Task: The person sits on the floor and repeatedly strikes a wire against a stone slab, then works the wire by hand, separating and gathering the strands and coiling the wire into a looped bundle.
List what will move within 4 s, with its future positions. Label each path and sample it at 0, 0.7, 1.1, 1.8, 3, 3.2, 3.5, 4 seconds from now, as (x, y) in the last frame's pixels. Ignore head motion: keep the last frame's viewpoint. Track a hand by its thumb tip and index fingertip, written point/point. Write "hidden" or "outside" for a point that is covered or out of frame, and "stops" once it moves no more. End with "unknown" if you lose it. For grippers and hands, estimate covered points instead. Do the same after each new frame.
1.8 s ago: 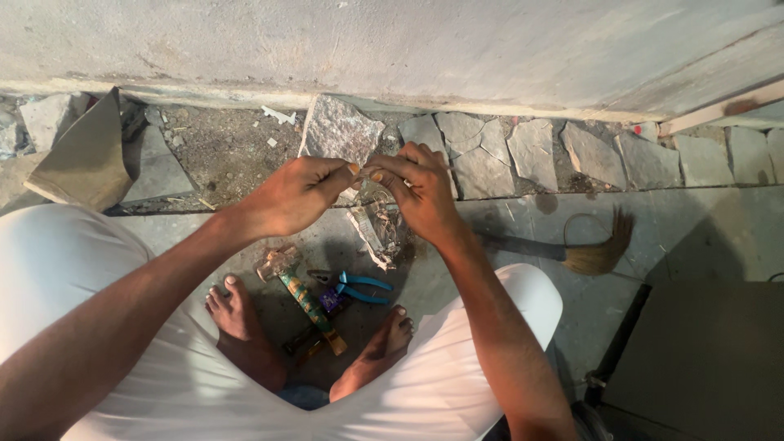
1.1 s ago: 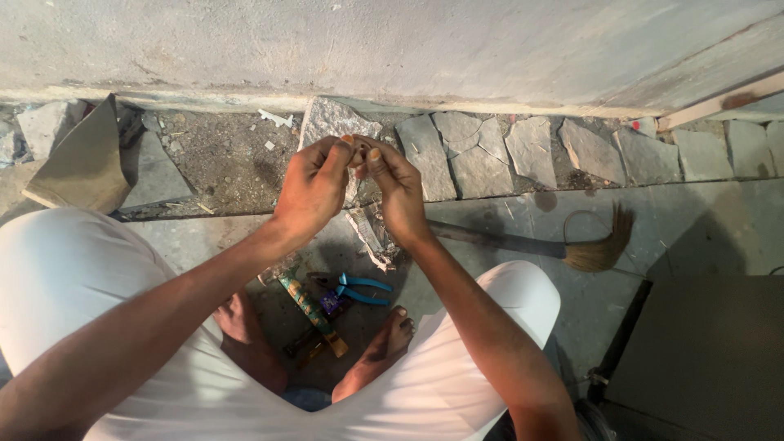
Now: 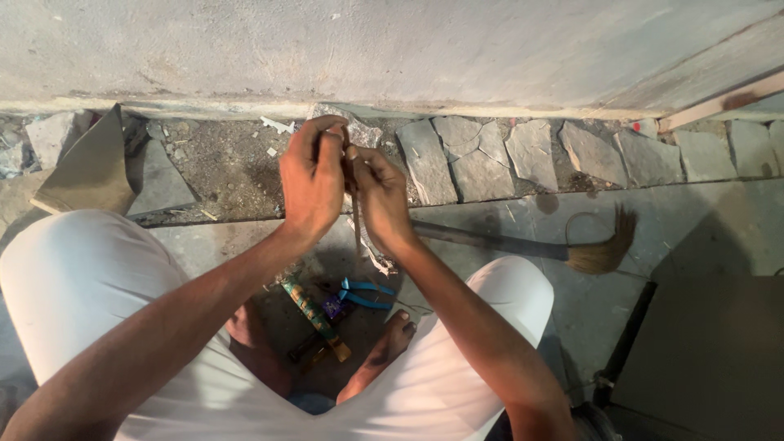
brown coiled wire: (348, 165) (360, 170) (371, 175) (353, 176) (359, 147) (353, 142) (348, 153) (349, 164)
left hand: (325, 128)/(335, 125) (352, 133)/(357, 113) (356, 146)/(365, 152) (346, 142)/(359, 142) (357, 168)/(363, 165) (352, 163)/(360, 159) (345, 172)/(352, 167) (357, 185)/(364, 172)
right hand: (355, 154)/(340, 154) (383, 163)/(341, 156) (392, 160)/(346, 172) (371, 197)/(365, 210) (376, 169)/(348, 184) (353, 176)/(334, 203) (369, 170)/(345, 195) (360, 176)/(355, 190)

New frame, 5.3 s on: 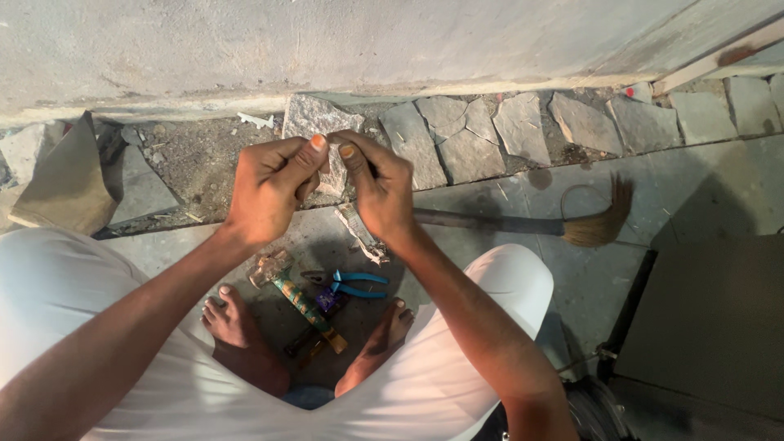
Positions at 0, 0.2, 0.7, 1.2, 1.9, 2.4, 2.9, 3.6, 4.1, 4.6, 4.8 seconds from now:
brown coiled wire: (323, 153) (323, 150) (321, 166) (309, 162) (309, 159) (297, 151) (286, 152) (303, 179) (329, 159) (317, 169) (319, 169)
left hand: (315, 140)/(317, 182) (310, 126)/(320, 164) (321, 134)/(328, 169) (308, 121)/(313, 143) (299, 109)/(302, 141) (284, 107)/(302, 139) (250, 106)/(302, 132) (330, 194)/(309, 186) (323, 160)/(314, 194) (318, 147)/(320, 183) (318, 141)/(326, 176)
right hand: (342, 146)/(334, 130) (344, 158)/(325, 130) (308, 204)/(346, 133) (299, 202)/(356, 121) (309, 190)/(310, 157) (298, 211)/(295, 173) (298, 203)/(309, 148) (335, 184)/(301, 150) (336, 174)/(345, 139) (339, 155)/(338, 160) (345, 146)/(328, 164)

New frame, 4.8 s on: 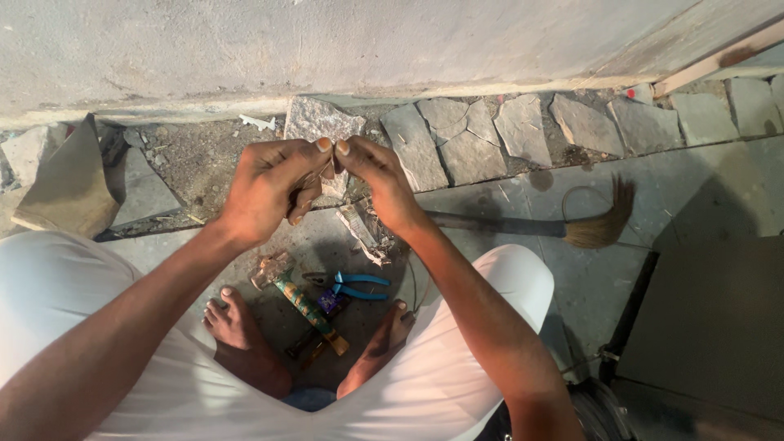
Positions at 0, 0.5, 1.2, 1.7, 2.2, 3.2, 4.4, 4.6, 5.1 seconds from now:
brown coiled wire: (321, 172) (321, 168) (252, 118) (168, 61) (170, 69) (293, 148) (320, 175) (327, 178) (321, 166)
left hand: (320, 143)/(328, 178) (324, 139)/(324, 163) (234, 66)/(270, 77) (108, 0)/(138, 15) outside/(130, 26) (259, 127)/(280, 140) (316, 154)/(329, 155) (326, 159)/(333, 168) (330, 152)/(341, 170)
right hand: (347, 148)/(330, 166) (343, 145)/(330, 158) (324, 158)/(329, 110) (316, 189)/(317, 143) (319, 222)/(321, 221) (337, 171)/(333, 154) (338, 191)/(334, 171) (338, 192)/(333, 168) (361, 188)/(351, 180)

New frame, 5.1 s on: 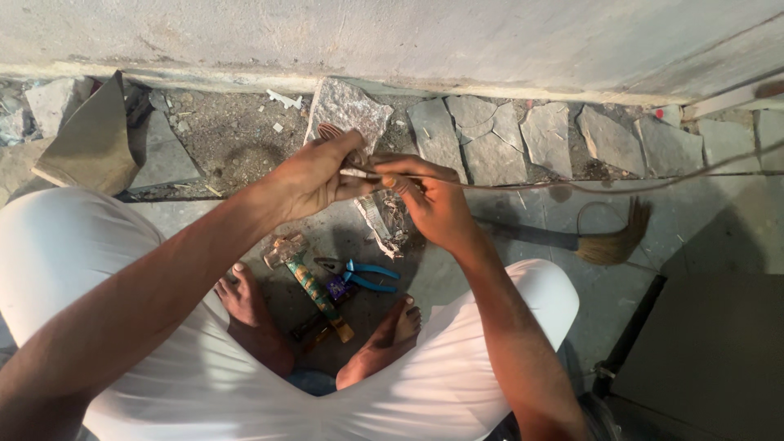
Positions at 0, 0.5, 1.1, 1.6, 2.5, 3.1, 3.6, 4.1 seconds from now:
brown coiled wire: (348, 152) (346, 142) (353, 151) (373, 189) (375, 193) (381, 201) (375, 195) (369, 185)
left hand: (357, 139)/(366, 157) (367, 142)/(360, 150) (377, 167)/(346, 126) (385, 201)/(401, 193) (381, 200)/(399, 203) (383, 243)/(388, 227) (380, 210)/(367, 222) (377, 202)/(364, 202)
right hand: (387, 179)/(377, 169) (396, 176)/(383, 174) (372, 206)/(382, 156) (396, 232)/(375, 146) (401, 197)/(400, 155) (377, 216)/(398, 177) (383, 187)/(386, 174) (370, 172)/(375, 171)

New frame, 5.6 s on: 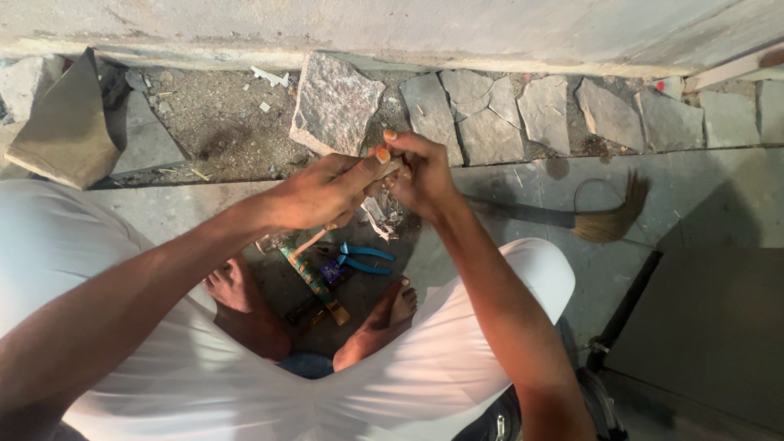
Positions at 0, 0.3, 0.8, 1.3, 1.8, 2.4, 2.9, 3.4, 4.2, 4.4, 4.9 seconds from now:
brown coiled wire: (377, 179) (362, 149) (339, 137) (342, 124) (333, 116) (330, 103) (328, 122) (321, 127) (334, 117) (331, 118) (315, 106)
left hand: (377, 154)/(364, 208) (368, 127)/(357, 179) (335, 94)/(337, 154) (330, 89)/(344, 146) (320, 77)/(351, 105) (318, 62)/(342, 110) (308, 68)/(348, 108) (311, 67)/(330, 97) (336, 75)/(348, 114) (323, 75)/(341, 113) (296, 64)/(322, 101)
right hand: (398, 133)/(388, 148) (395, 108)/(370, 122) (364, 125)/(351, 115) (361, 139)/(354, 120) (347, 133)/(333, 125) (336, 132)/(320, 127) (352, 132)/(339, 106) (353, 144)/(338, 120) (362, 130)/(361, 119) (361, 133)/(358, 120) (352, 141)/(353, 129)

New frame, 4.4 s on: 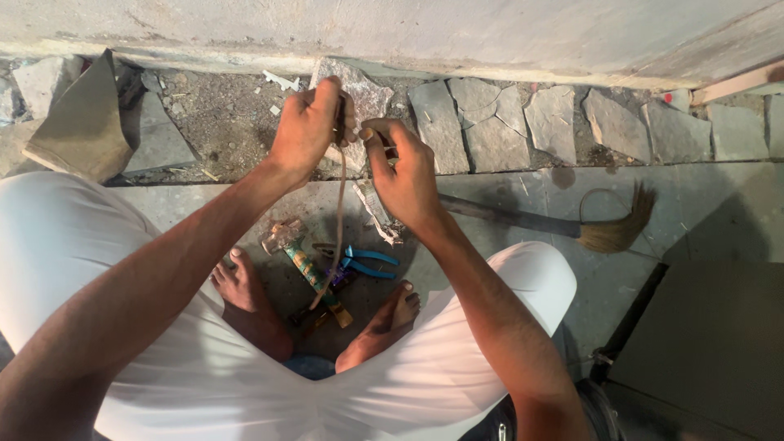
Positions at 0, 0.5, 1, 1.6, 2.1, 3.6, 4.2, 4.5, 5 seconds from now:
brown coiled wire: (341, 123) (325, 110) (289, 101) (342, 129) (344, 172) (365, 158) (366, 148) (365, 149) (337, 141)
left hand: (334, 80)/(351, 118) (308, 69)/(332, 106) (257, 55)/(294, 88) (337, 90)/(354, 104) (342, 179)/(333, 164) (367, 167)/(366, 164) (372, 144)/(372, 151) (368, 127)/(371, 136) (338, 96)/(371, 94)
right hand: (369, 137)/(367, 125) (360, 145)/(361, 134) (333, 161)/(319, 163) (344, 155)/(363, 156) (367, 177)/(357, 160) (382, 155)/(382, 152) (393, 135)/(389, 138) (385, 127)/(377, 126) (347, 146)/(367, 105)

